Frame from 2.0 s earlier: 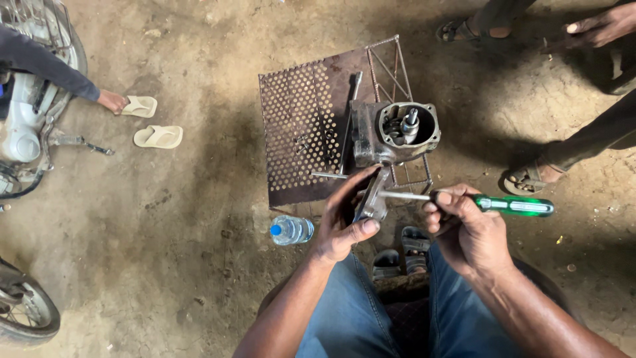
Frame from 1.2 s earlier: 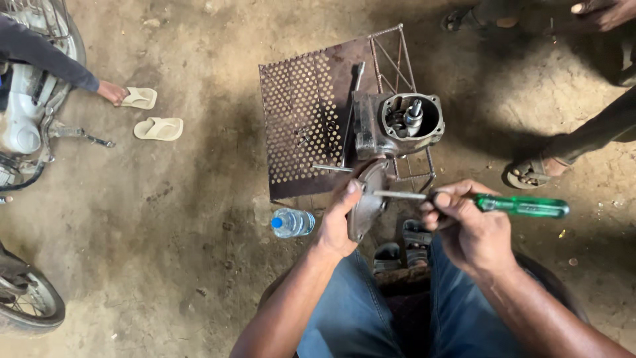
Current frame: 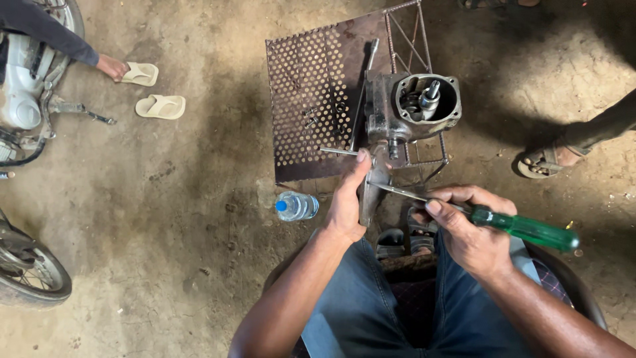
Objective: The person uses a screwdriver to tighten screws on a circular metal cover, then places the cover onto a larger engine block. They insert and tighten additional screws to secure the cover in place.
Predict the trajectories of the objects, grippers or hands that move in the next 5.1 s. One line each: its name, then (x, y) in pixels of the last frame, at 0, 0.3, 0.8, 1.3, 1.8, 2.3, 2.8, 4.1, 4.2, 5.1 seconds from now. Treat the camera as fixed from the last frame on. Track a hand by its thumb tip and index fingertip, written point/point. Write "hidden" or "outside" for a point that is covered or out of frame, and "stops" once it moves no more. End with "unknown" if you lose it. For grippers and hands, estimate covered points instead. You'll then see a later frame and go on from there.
green-handled screwdriver: (477, 214) (461, 229) (456, 232) (448, 249) (443, 255) (438, 263) (433, 272) (460, 225) (468, 225) (430, 270)
round metal cover: (372, 188) (366, 181) (361, 179) (375, 194) (363, 181) (344, 175) (343, 173) (352, 174) (347, 173) (331, 170)
left hand: (360, 155)/(384, 158) (349, 153)/(376, 152) (343, 150)/(371, 153) (363, 159)/(388, 172) (338, 149)/(372, 149) (304, 151)/(345, 135) (305, 152)/(344, 137) (303, 155)/(359, 125) (295, 156)/(354, 123) (274, 163)/(329, 125)
right hand: (435, 205)/(434, 200) (418, 222)/(420, 216) (413, 224)/(414, 215) (415, 218)/(414, 209) (403, 236)/(402, 228) (396, 243)/(397, 233) (398, 251)/(394, 240) (417, 219)/(415, 214) (420, 216)/(421, 209) (400, 250)/(396, 241)

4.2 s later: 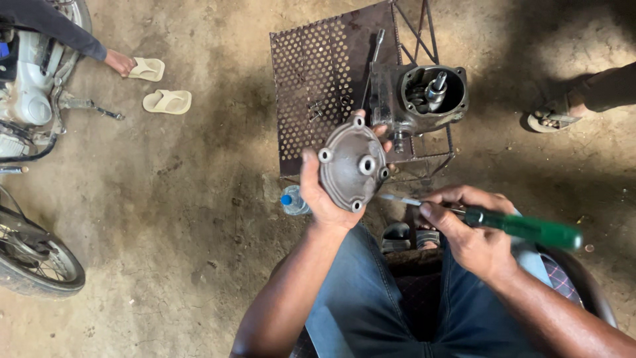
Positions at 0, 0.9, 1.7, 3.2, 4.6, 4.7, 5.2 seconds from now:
green-handled screwdriver: (477, 217) (437, 263) (465, 234) (488, 221) (489, 227) (490, 221) (487, 228)
round metal cover: (353, 165) (336, 162) (349, 170) (378, 196) stops
left hand: (299, 148)/(359, 114) (279, 155)/(334, 116) (289, 154)/(359, 114) (338, 168)/(396, 139) (374, 195)/(396, 145) (374, 195)/(396, 146) (366, 193)/(392, 145)
right hand: (427, 208)/(429, 201) (407, 243)/(403, 233) (422, 211)/(423, 205) (448, 188)/(452, 181) (447, 199)/(446, 193) (447, 194)/(448, 187) (449, 194)/(450, 188)

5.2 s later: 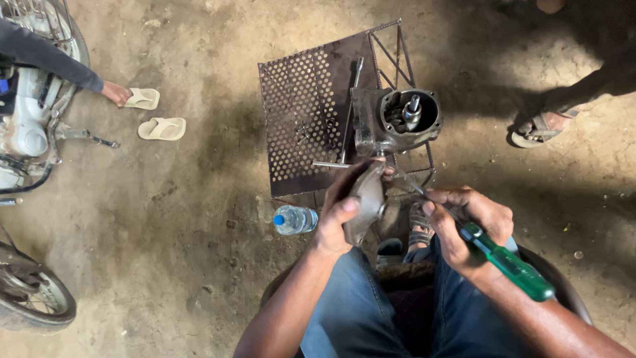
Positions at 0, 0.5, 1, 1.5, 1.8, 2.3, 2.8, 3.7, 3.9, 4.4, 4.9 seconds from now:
green-handled screwdriver: (471, 234) (474, 248) (468, 252) (479, 237) (455, 185) (466, 132) (460, 95) (497, 48) outside (452, 9) (441, 17)
round metal cover: (367, 203) (350, 201) (358, 205) (364, 208) (345, 183) (408, 136) (411, 109) (414, 121) (415, 114) stops
left hand: (354, 203)/(378, 157) (302, 188)/(371, 153) (330, 204)/(379, 162) (330, 190)/(379, 164) (293, 168)/(352, 138) (389, 140)/(376, 102) (401, 141)/(376, 80) (402, 153)/(381, 100) (404, 149)/(382, 95) stops
right hand: (434, 202)/(435, 196) (432, 219)/(431, 212) (428, 223)/(426, 218) (441, 214)/(438, 205) (424, 188)/(420, 184) (443, 119)/(443, 123) (438, 91)/(437, 89) (484, 48)/(487, 58) (489, 5)/outside (443, 20)/outside (428, 34)/outside

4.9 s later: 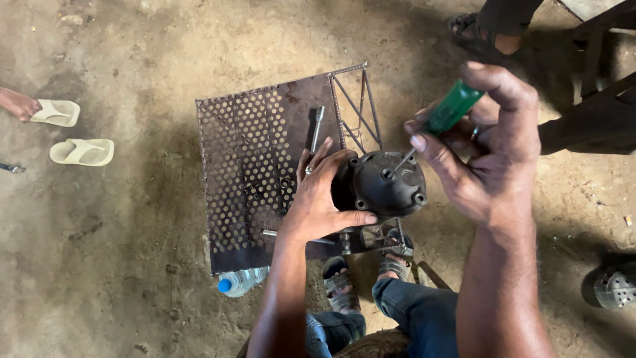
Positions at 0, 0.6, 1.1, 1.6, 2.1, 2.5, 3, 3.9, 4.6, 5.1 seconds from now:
green-handled screwdriver: (434, 123) (424, 140) (426, 146) (426, 146) (430, 148) (427, 143) (431, 146) (429, 148) stops
left hand: (374, 225)/(349, 155) (374, 228)/(349, 159) (373, 229)/(351, 159) (373, 229)/(350, 159) (375, 229)/(353, 159) (376, 228)/(353, 159) (376, 227)/(354, 159) (363, 196)/(350, 158) (370, 229)/(356, 160) (371, 230)/(355, 159)
right hand: (415, 134)/(474, 78) (421, 145)/(448, 102) (434, 142)/(463, 108) (451, 125)/(470, 109) (443, 131)/(469, 105) (445, 131)/(468, 106) (454, 122)/(473, 108) (465, 123)/(474, 110) (441, 138)/(473, 117) (446, 128)/(470, 106)

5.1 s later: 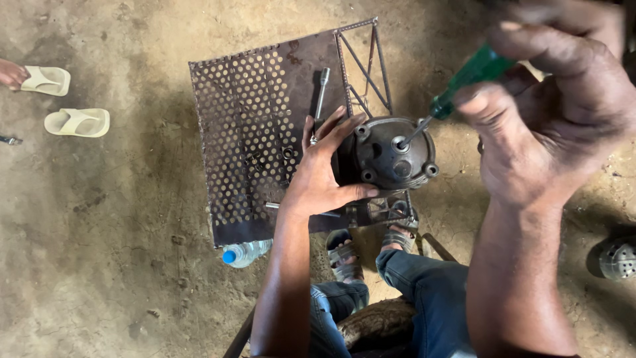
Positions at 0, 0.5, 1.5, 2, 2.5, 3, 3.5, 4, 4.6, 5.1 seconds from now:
green-handled screwdriver: (449, 99) (454, 101) (454, 98) (461, 105) (455, 99) (456, 107) (452, 99) (452, 88) (453, 86) (458, 81)
left hand: (378, 197)/(361, 120) (378, 196)/(362, 120) (376, 192)/(362, 119) (374, 190)/(361, 121) (371, 190)/(360, 120) (370, 190)/(359, 124) (369, 188)/(356, 122) stops
right hand: (477, 74)/(510, 44) (483, 71)/(522, 49) (480, 80)/(523, 53) (497, 78)/(541, 46) (500, 69)/(530, 33) (490, 74)/(523, 49) (474, 61)/(510, 34) (484, 61)/(510, 35) (473, 62)/(502, 26) (479, 54)/(503, 20)

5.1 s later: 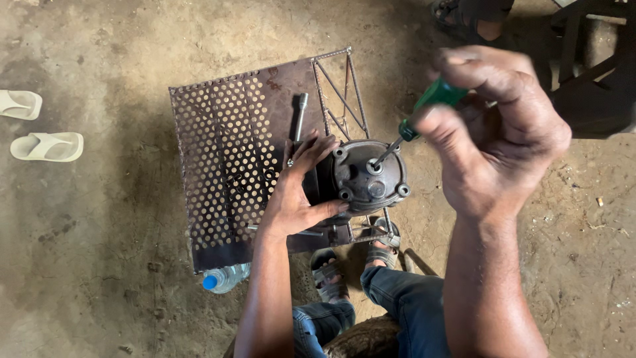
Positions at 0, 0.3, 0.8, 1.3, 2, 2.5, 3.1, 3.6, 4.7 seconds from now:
right hand: (432, 100)/(450, 72) (433, 107)/(454, 72) (433, 104)/(462, 78) (438, 108)/(462, 71) (442, 110)/(464, 78) (448, 94)/(466, 69) (446, 94)/(467, 69) (450, 96)/(469, 69) (439, 102)/(462, 79)

